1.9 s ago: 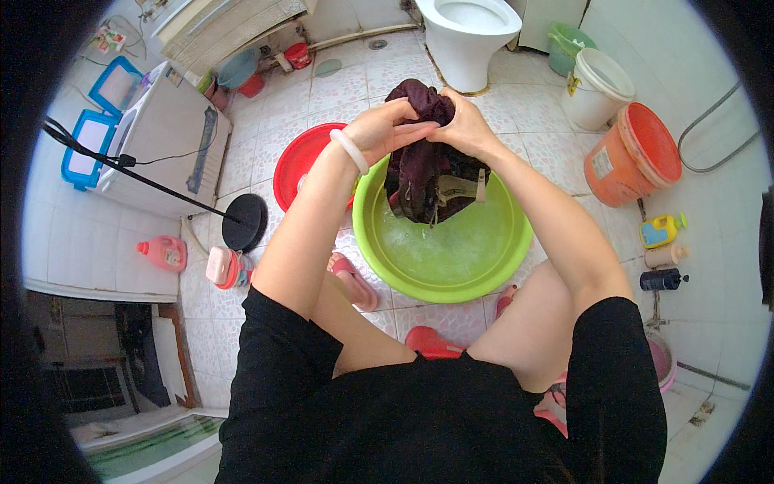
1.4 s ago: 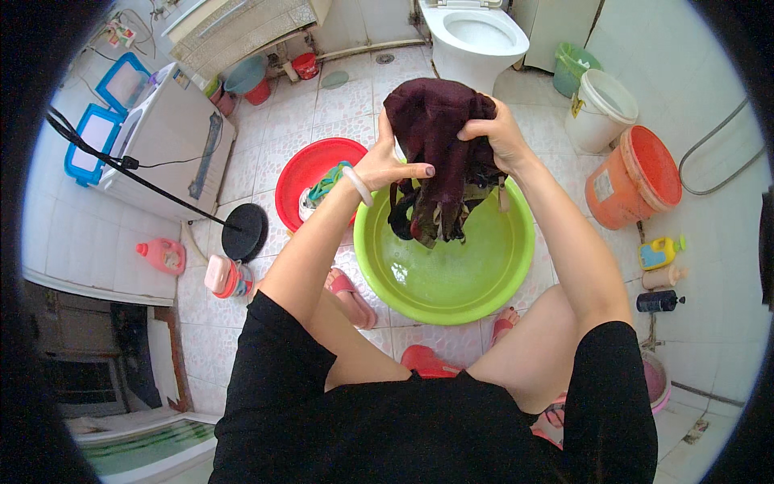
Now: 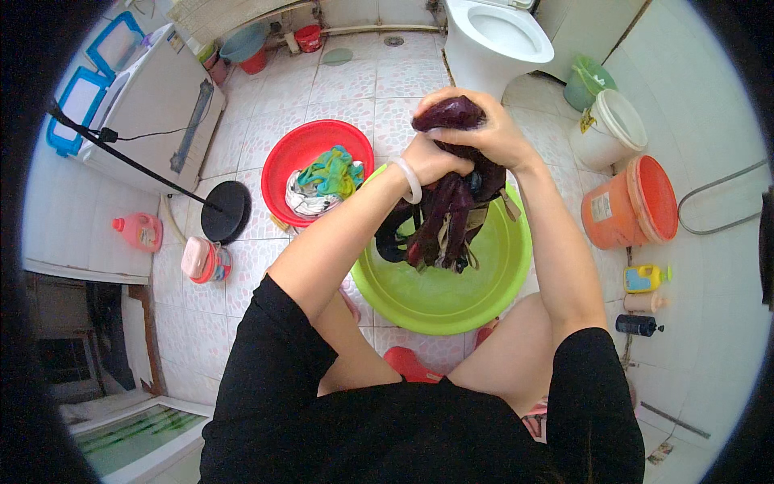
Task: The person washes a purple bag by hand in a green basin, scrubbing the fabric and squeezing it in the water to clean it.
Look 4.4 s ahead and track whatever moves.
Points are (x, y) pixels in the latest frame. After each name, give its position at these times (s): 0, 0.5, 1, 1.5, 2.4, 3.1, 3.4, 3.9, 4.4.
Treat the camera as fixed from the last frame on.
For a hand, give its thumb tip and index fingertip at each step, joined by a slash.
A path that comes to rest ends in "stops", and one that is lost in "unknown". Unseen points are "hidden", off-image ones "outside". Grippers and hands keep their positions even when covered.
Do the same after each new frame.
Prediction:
dark purple fabric bag: (450, 175) (451, 187) (454, 166) (455, 132) (476, 130) (494, 113) (500, 116) (491, 117) (475, 113)
left hand: (468, 169)/(467, 137) (473, 170)/(468, 140) (453, 150)/(449, 132) (459, 123)/(459, 106) (459, 100)/(435, 78) (499, 176)/(468, 116) (508, 155)/(478, 113) (499, 124)/(481, 102) (481, 97)/(464, 82)
right hand: (439, 140)/(423, 113) (443, 106)/(452, 118) (488, 120)/(490, 75) (440, 180)/(443, 141) (474, 149)/(477, 117) (494, 123)/(491, 105) (502, 114)/(495, 110) (513, 91)/(498, 86) (469, 155)/(463, 127)

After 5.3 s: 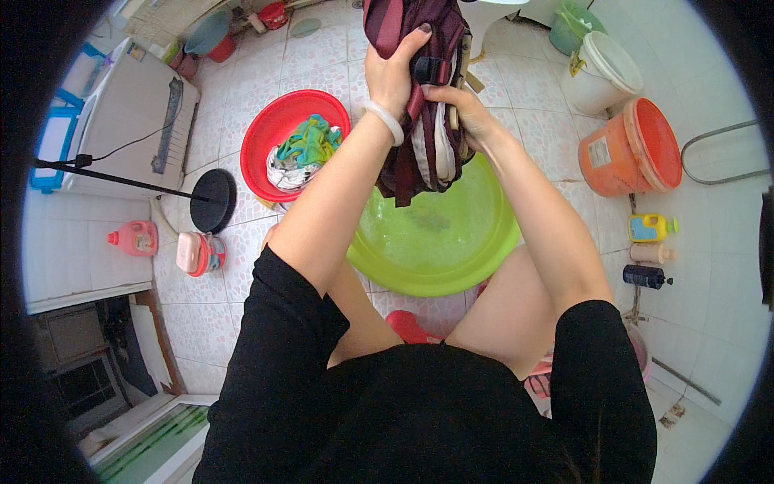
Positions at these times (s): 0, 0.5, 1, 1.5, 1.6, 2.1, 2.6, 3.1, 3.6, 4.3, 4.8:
dark purple fabric bag: (423, 85) (449, 64) (435, 63) (430, 72) (427, 70) (419, 57) (399, 51) (393, 52) (369, 52) (380, 47) (381, 52)
left hand: (420, 34)/(415, 24) (446, 89)/(430, 53) (463, 134)/(465, 119) (451, 126)/(452, 111) (447, 119)/(448, 105) (434, 55)/(441, 59) (438, 50)/(433, 44) (443, 45)/(427, 47) (410, 28)/(398, 35) (453, 48)/(434, 46) (462, 59)/(445, 61)
right hand: (424, 92)/(412, 91) (464, 59)/(449, 58) (444, 66)/(429, 59) (443, 64)/(427, 64) (439, 56)/(424, 52) (478, 64)/(432, 76) (432, 98)/(406, 104) (450, 74)/(427, 74) (455, 71)/(421, 73) (479, 66)/(428, 58) (471, 68)/(439, 53)

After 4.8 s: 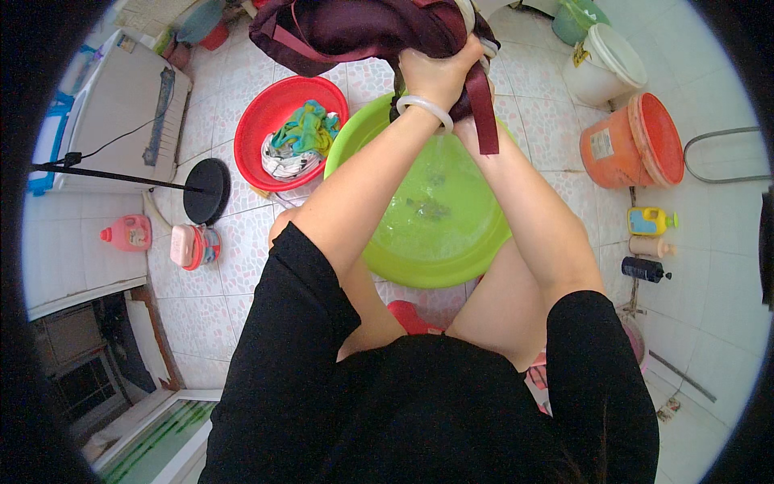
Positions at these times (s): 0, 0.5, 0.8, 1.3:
dark purple fabric bag: (387, 30) (397, 40) (429, 45) (438, 57)
left hand: (478, 41)/(458, 42) (453, 14)/(442, 16) (436, 7)/(455, 21) (489, 58)/(492, 57)
right hand: (483, 52)/(450, 34) (489, 42)/(452, 24) (513, 26)/(464, 10) (511, 12)/(477, 9)

